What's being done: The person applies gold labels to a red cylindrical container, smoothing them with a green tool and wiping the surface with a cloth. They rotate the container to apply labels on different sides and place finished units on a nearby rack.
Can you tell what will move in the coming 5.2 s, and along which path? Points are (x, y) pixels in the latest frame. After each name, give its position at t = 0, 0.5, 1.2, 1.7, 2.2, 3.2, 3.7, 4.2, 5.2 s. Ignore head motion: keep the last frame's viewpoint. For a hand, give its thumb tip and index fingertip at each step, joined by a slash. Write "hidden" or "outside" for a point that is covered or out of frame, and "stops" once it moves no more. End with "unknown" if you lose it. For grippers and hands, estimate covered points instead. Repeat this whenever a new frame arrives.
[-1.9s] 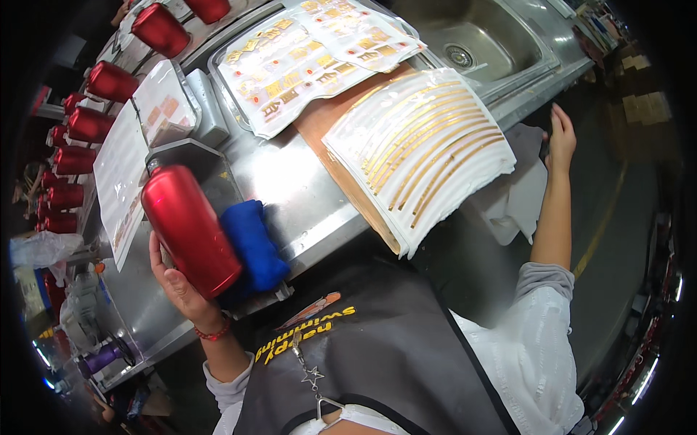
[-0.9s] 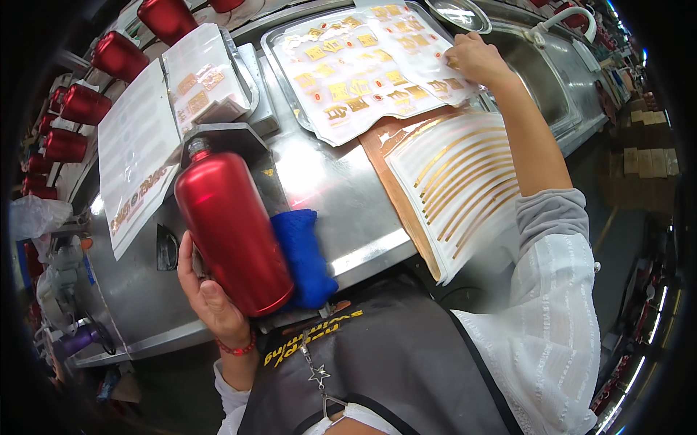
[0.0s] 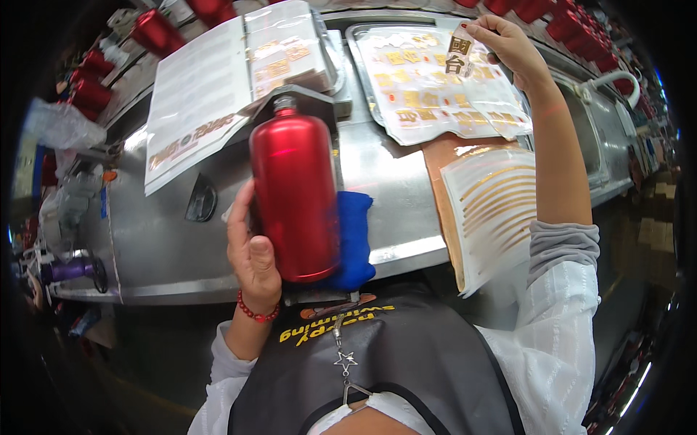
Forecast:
red bottle: (295, 196) (319, 188) (320, 178) (318, 179) (318, 183) stops
gold label with Chinese characters: (458, 54) (420, 59) (409, 171) (308, 179) (314, 167) (314, 168) (313, 167) (314, 169) (322, 174)
green scraper: hidden hidden hidden hidden (349, 113) (362, 170) (360, 175) (361, 175) (388, 129)
left hand: (258, 240)/(251, 181) (333, 267)/(265, 198) (337, 254)/(274, 192) (324, 270)/(270, 188) (322, 199)/(267, 141) (303, 194)/(269, 142) (302, 195)/(269, 142) (307, 196)/(269, 141) (298, 129)/(288, 114)
right hand: (466, 33)/(469, 39) (424, 47)/(432, 45) (424, 161)/(440, 154) (312, 135)/(325, 131) (310, 123)/(321, 116) (329, 192)/(341, 113) (324, 206)/(340, 113) (322, 204)/(341, 118) (368, 135)/(365, 94)

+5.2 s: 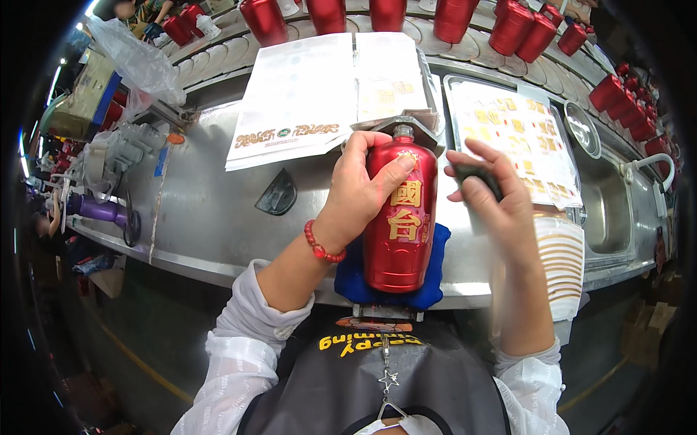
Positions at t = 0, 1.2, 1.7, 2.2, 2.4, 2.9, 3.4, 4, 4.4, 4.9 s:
gold label with Chinese characters: (406, 204) (409, 205) (407, 200) (407, 204) (405, 204) (406, 205) (405, 206) (421, 203) (452, 95) (404, 63)
green scraper: (477, 181) (461, 161) (448, 156) (453, 177) (460, 175) (469, 172) (453, 176) (486, 188) (497, 173) (513, 151)
left hand: (400, 159)/(388, 142) (383, 160)/(390, 135) (400, 195)/(372, 151) (382, 171)/(372, 143) (384, 183)/(375, 145) (399, 159)/(398, 144) (399, 160)/(405, 155) (373, 178)/(356, 136) (384, 185)/(378, 150) (380, 191)/(380, 157)
right hand: (462, 182)/(463, 146) (423, 167)/(434, 161) (416, 158)/(429, 154) (429, 203)/(418, 165) (431, 200)/(425, 158) (458, 170)/(455, 142) (442, 149)/(432, 143) (446, 180)/(454, 174) (459, 77)/(465, 73) (401, 50)/(404, 45)

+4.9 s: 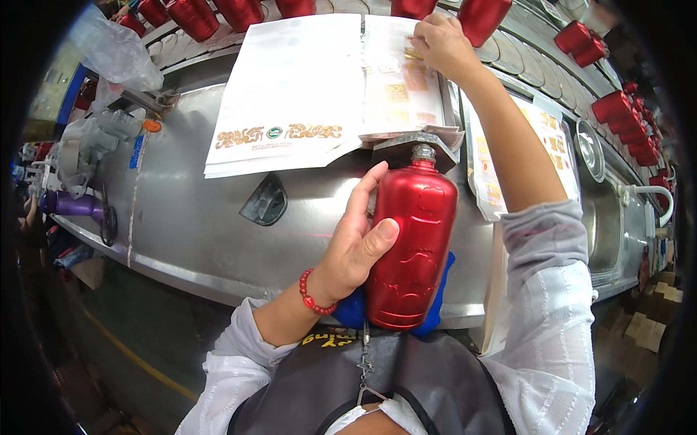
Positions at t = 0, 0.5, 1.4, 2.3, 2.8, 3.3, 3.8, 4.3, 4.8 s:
gold label with Chinese characters: (414, 53) (494, 203) (417, 220) (413, 215) (410, 220) (410, 221) (413, 227) (412, 226) (414, 219)
green scraper: (560, 217) (590, 201) (469, 196) (457, 241) (455, 241) (455, 246) (456, 246) (457, 245) (461, 221)
left hand: (393, 222)/(387, 167) (381, 201)/(390, 155) (413, 256)/(374, 174) (410, 251)/(373, 174) (416, 217)/(379, 152) (412, 195)/(390, 145) (426, 221)/(422, 160) (423, 195)/(430, 152) (404, 171)/(412, 155)
right hand: (414, 39)/(417, 33) (545, 187)/(546, 175) (432, 194)/(446, 186) (428, 257)/(454, 178) (421, 259)/(452, 183) (419, 260)/(455, 179) (418, 262)/(453, 184) (426, 256)/(453, 182) (442, 225)/(453, 175)

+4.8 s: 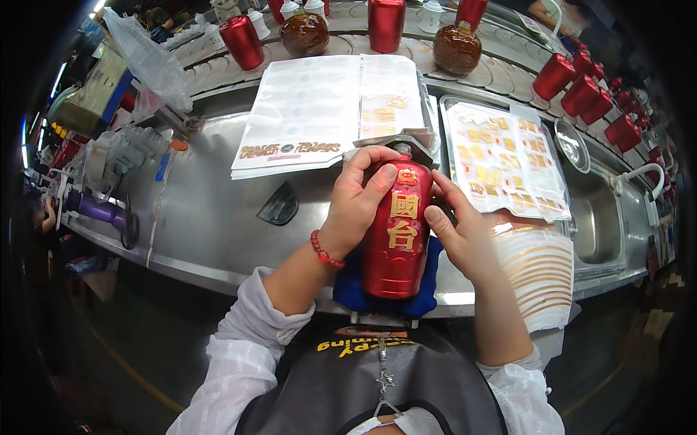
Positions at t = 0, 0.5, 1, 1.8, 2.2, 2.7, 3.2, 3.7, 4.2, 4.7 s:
green scraper: (442, 209) (444, 187) (442, 186) (440, 180) (444, 192) (442, 210) (442, 219) (466, 208) (447, 160) (447, 178)
left hand: (388, 168)/(396, 158) (384, 162)/(394, 156) (391, 164)/(392, 157) (387, 163)/(394, 158) (394, 182)/(386, 152) (395, 192)/(388, 153) (400, 235)/(373, 164) (400, 238)/(369, 162) (405, 250)/(417, 187) (403, 262)/(412, 204)
right hand: (423, 210)/(433, 174) (421, 180)/(424, 166) (416, 177)/(422, 170) (415, 168)/(421, 169) (419, 186)/(423, 168) (416, 212)/(427, 171) (419, 228)/(430, 177) (452, 208)/(456, 183) (431, 141)/(436, 129) (436, 171)/(447, 158)

